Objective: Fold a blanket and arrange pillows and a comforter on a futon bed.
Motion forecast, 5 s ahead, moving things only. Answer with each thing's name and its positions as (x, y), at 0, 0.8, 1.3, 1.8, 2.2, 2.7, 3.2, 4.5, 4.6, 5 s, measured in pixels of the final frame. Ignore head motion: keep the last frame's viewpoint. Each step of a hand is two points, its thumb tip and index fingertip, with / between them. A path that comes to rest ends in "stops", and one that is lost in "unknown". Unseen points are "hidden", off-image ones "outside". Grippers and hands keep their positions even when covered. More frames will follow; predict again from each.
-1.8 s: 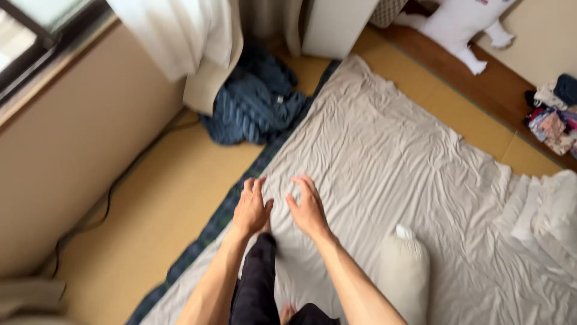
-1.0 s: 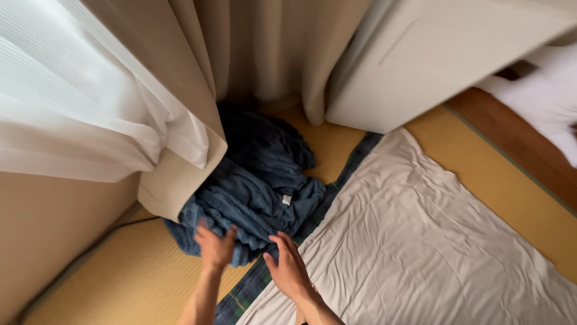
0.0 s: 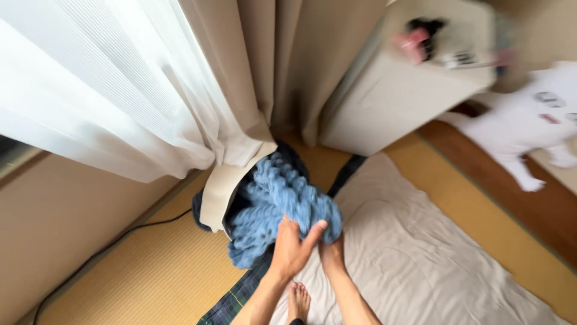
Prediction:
blue fleece blanket: (275, 206) outside outside outside outside outside outside outside outside outside
left hand: (322, 231)/(302, 241) (421, 286)/(435, 238) outside outside outside outside outside outside outside outside

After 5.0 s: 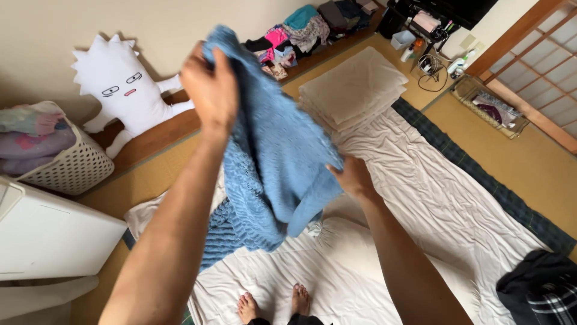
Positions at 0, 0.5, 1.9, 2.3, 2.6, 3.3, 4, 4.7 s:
blue fleece blanket: (270, 158) (295, 191) (285, 196) (281, 207) (276, 197) (273, 206) (277, 199) (270, 208)
left hand: (220, 49)/(217, 54) (317, 165)/(308, 135) (274, 168)/(272, 156) (312, 165)/(297, 155) (289, 151)/(278, 158) (283, 134)/(285, 129) (257, 163)/(260, 161) (264, 140)/(264, 146)
right hand: (324, 168)/(337, 161) (320, 121)/(316, 121) (298, 137)/(303, 151) (299, 147)/(304, 135) (292, 180)/(303, 158) (283, 179)/(292, 184) (304, 152)/(305, 160) (277, 205)/(282, 198)

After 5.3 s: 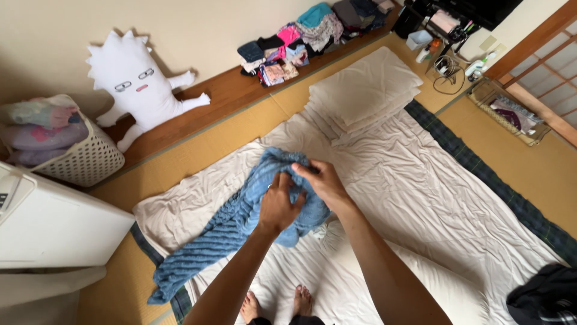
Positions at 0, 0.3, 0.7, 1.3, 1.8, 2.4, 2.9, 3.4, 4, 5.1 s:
blue fleece blanket: (257, 208) (282, 207) (277, 207) (254, 206) (280, 199) (285, 190) (281, 209) (285, 222) (278, 216) (273, 216)
left hand: (300, 187)/(290, 182) (277, 170)/(278, 166) (271, 144)/(282, 144) (295, 186)/(287, 176) (265, 148)/(277, 153) (276, 132)/(285, 136) (289, 141)/(292, 150) (285, 181)/(289, 168) (261, 203)/(262, 194) (222, 172)/(230, 170)
right hand: (295, 168)/(295, 174) (304, 169)/(302, 163) (292, 199)/(293, 189) (299, 168)/(308, 176) (320, 187)/(307, 182) (274, 234)/(280, 228) (300, 185)/(305, 193) (306, 170)/(298, 172) (290, 265)/(288, 269) (323, 239)/(333, 244)

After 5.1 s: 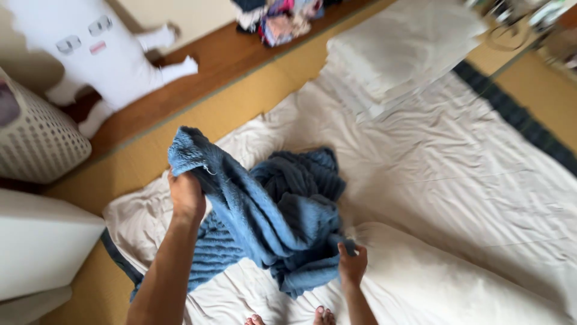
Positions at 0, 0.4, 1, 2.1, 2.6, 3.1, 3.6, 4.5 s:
blue fleece blanket: (270, 217) (285, 234) (240, 276) (236, 276) (238, 291) (286, 246) (279, 243) (422, 265)
left hand: (183, 154)/(197, 151) (267, 196)/(264, 166) (331, 286)/(329, 247) (308, 201)/(299, 219) (337, 230)/(339, 208) (279, 232)/(279, 224) (300, 214)/(280, 205) (298, 73)/(267, 131)
right hand: (343, 242)/(357, 247) (358, 211)/(347, 197) (354, 182)/(342, 167) (356, 193)/(361, 200) (337, 207)/(345, 207) (471, 122)/(450, 118) unknown

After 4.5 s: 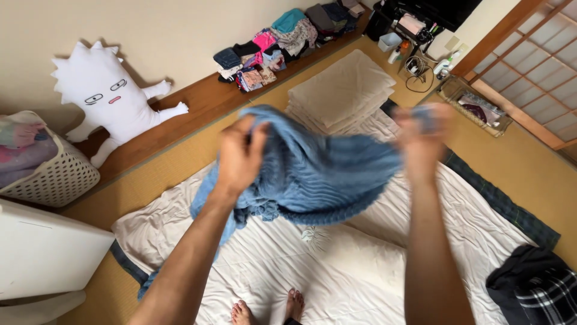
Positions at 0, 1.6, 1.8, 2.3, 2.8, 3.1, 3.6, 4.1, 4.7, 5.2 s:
blue fleece blanket: (302, 176) (316, 157) (322, 156) (329, 158) (286, 199) (283, 208) (303, 192) (321, 174) (313, 176) (283, 186)
left hand: (265, 124)/(257, 139) (143, 132)/(147, 122) (147, 134)/(157, 124) (176, 110)/(185, 98) (280, 152)/(293, 140) (292, 166)/(301, 151) (280, 182)/(280, 173) (255, 191)/(250, 188) (202, 161)/(196, 164) (209, 134)/(204, 140)
right hand: (407, 121)/(420, 108) (568, 79)/(541, 67) unknown

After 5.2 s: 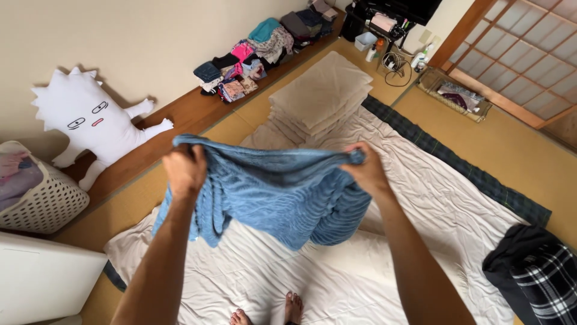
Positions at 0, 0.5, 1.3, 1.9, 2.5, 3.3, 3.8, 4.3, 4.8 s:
blue fleece blanket: (275, 191) (278, 209) (299, 187) (313, 178) (325, 189) (322, 188) (336, 180) (338, 188) (365, 185)
left hand: (198, 145)/(193, 152) (276, 166)/(271, 159) (247, 184)/(243, 171) (266, 207)/(267, 197) (277, 173)/(270, 161) (236, 197)/(246, 172) (275, 205)/(272, 190) (268, 186)/(260, 180) (206, 200)/(200, 204)
right hand: (342, 164)/(349, 151) (287, 181)/(289, 173) (342, 140)/(339, 130) (358, 123)/(358, 112) (378, 148)/(386, 123) (394, 136)/(397, 115) (388, 133)/(391, 113) (413, 155)/(414, 127) (507, 118)/(472, 106)

